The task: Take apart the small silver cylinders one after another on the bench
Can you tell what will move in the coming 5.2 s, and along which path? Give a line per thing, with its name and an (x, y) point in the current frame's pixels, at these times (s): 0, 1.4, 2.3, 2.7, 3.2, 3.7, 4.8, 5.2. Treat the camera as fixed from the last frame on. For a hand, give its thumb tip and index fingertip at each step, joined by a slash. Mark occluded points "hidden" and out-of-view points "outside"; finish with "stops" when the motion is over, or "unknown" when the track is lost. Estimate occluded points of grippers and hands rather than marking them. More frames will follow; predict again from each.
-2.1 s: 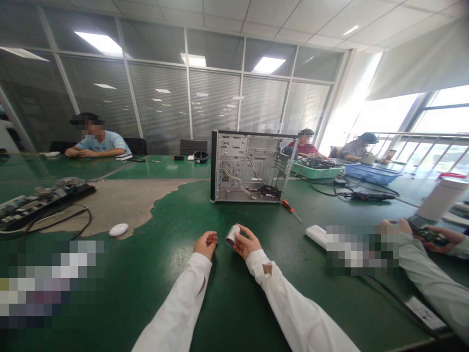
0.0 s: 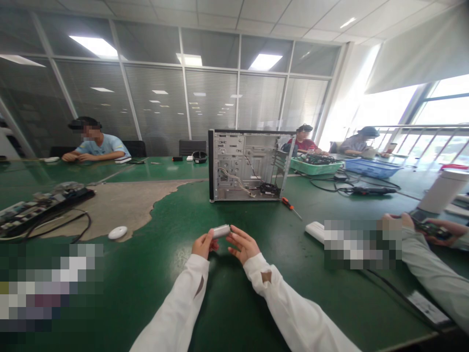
small silver cylinder: (221, 232) (227, 241) (230, 241) (226, 240) (228, 239) (227, 241) (220, 237) (218, 239)
left hand: (213, 230)/(217, 240) (229, 246)/(226, 234) (213, 231)/(217, 234) (213, 231)/(217, 236) (223, 236)/(224, 239) (224, 240)/(224, 232) (223, 247)/(219, 232) (224, 249)/(220, 235)
right hand: (233, 235)/(232, 228) (232, 239)/(227, 240) (234, 237)/(229, 236) (231, 239)/(231, 230) (234, 241)/(233, 226) (234, 238)/(231, 229) (232, 238)/(229, 230) (231, 239)/(231, 237)

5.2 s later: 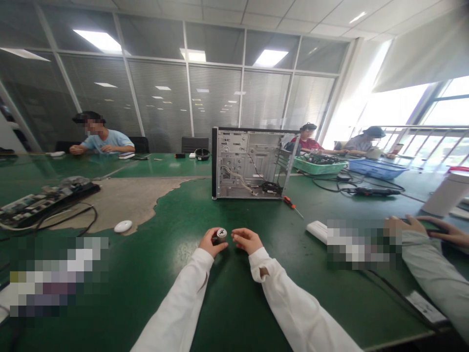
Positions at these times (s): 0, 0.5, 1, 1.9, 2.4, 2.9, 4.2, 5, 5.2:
small silver cylinder: (221, 236) (220, 236) (223, 240) (226, 240) (218, 235) (213, 233) (213, 233) (263, 266) (324, 276)
left hand: (226, 245)/(222, 231) (226, 245)/(223, 234) (229, 251)/(229, 236) (230, 250)/(231, 236) (224, 243)/(221, 230) (218, 240)/(213, 226) (213, 242)/(214, 228) (227, 244)/(225, 233) (225, 241)/(223, 232)
right hand: (233, 236)/(233, 233) (231, 238)/(233, 239) (231, 240)/(229, 235) (235, 237)/(231, 236) (246, 237)/(243, 238) (256, 222)/(256, 222) (254, 228)/(254, 224) (263, 274)/(259, 254) (318, 282)/(319, 264)

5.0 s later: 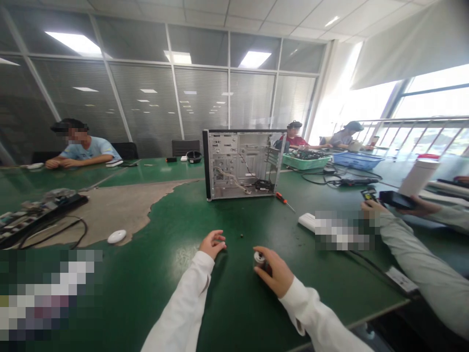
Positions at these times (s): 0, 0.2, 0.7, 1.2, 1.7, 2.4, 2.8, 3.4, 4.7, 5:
small silver cylinder: (260, 260) (314, 264) (335, 266) (361, 270) stops
tiny dark cylinder insert: (241, 236) (241, 236) (241, 236) (236, 235) (321, 241) (372, 252) (372, 253) hidden hidden hidden
left hand: (225, 244)/(222, 233) (223, 241)/(220, 232) (222, 239)/(220, 232) (221, 238)/(218, 232) (220, 240)/(218, 233) (220, 240)/(218, 233) (220, 241)/(218, 233) (221, 241)/(218, 234) (215, 241)/(215, 233) (211, 243)/(214, 233)
right hand: (260, 268)/(255, 250) (310, 270)/(311, 253) (341, 263)/(348, 248) (244, 241)/(235, 236) (321, 247)/(317, 240) (376, 257)/(373, 253) (373, 259)/(370, 254) (351, 250)/(351, 236) (219, 248)/(220, 222) (225, 249)/(225, 222)

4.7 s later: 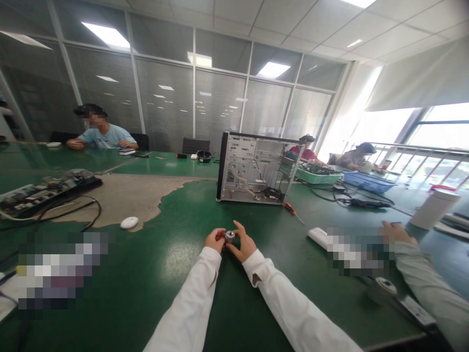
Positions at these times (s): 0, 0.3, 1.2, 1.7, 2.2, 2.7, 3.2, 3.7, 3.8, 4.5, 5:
small silver cylinder: (230, 239) (229, 239) (230, 238) (232, 236) (230, 236) (228, 235) (231, 235) (243, 242) (244, 243) (242, 235) (242, 234)
left hand: (226, 240)/(226, 232) (221, 242)/(225, 232) (233, 249)/(229, 238) (233, 241)/(227, 234) (229, 236)/(223, 232) (228, 235)/(222, 229) (235, 240)/(231, 230) (243, 247)/(246, 235) (243, 248)/(247, 236) (244, 245)/(237, 231) (239, 235)/(239, 235)
right hand: (230, 248)/(234, 222) (236, 249)/(239, 223) (238, 249)/(231, 232) (239, 240)/(239, 231) (242, 235)/(241, 235) (242, 236)/(238, 240) (242, 235)/(237, 241) (243, 233)/(240, 239) (243, 233)/(240, 238) (247, 233)/(249, 225) (247, 233)/(250, 223)

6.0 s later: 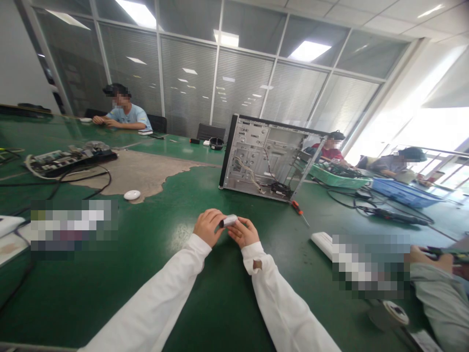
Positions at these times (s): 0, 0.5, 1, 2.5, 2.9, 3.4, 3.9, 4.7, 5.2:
small silver cylinder: (229, 221) (236, 226) (233, 222) (224, 228) (223, 230) (223, 230) (216, 222) stops
left hand: (225, 226)/(226, 219) (233, 234)/(238, 235) (229, 229)/(229, 220) (224, 238)/(223, 228) (225, 241)/(225, 229) (230, 240)/(227, 227) (217, 231)/(214, 219) stops
right hand: (236, 221)/(238, 220) (236, 221)/(238, 223) (238, 221)/(241, 215) (223, 233)/(224, 220) (226, 228)/(226, 220) (229, 226)/(227, 224) (236, 235)/(234, 230) (234, 231)/(233, 227) (242, 233)/(235, 223)

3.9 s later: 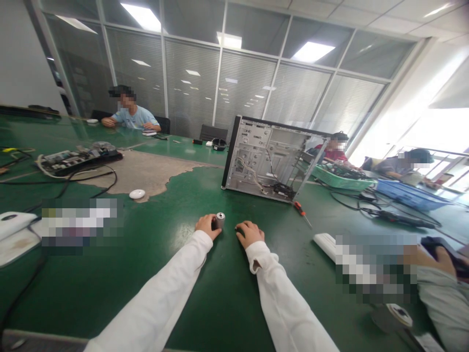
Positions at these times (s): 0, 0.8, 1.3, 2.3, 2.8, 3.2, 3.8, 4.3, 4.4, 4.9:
tiny dark cylinder insert: (236, 229) (236, 228) (235, 228) (235, 228) (235, 228) (231, 229) (319, 222) (338, 241) (338, 242) (345, 249)
left hand: (220, 230)/(217, 218) (219, 231)/(216, 220) (216, 231)/(216, 220) (224, 234)/(227, 231) stops
right hand: (239, 235)/(236, 229) (237, 230)/(235, 226) (244, 232)/(238, 222) (327, 255)/(339, 247) (248, 239)/(243, 221) (235, 229)/(229, 230) (318, 224)/(318, 218) (338, 244)/(341, 240) (337, 247)/(340, 242) (343, 253)/(347, 250)

